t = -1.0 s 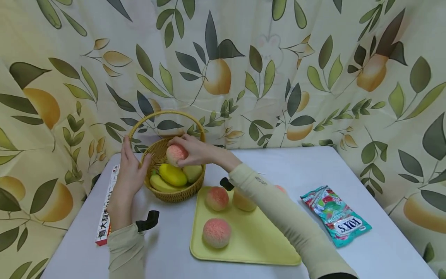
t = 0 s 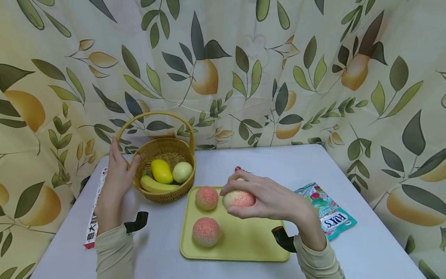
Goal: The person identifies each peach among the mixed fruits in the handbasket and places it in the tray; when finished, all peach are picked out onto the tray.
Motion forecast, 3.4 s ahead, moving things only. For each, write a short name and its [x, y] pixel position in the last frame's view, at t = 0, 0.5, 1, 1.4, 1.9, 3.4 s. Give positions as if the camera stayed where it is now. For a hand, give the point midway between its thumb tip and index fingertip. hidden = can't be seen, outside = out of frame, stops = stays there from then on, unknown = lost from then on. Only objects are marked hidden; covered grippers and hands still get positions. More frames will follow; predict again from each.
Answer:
pink and cream peach: [239, 200] [234, 188] [236, 204] [241, 220] [239, 224] [237, 224]
right hand: [234, 203] [229, 204] [233, 200] [239, 221] [237, 229] [233, 212]

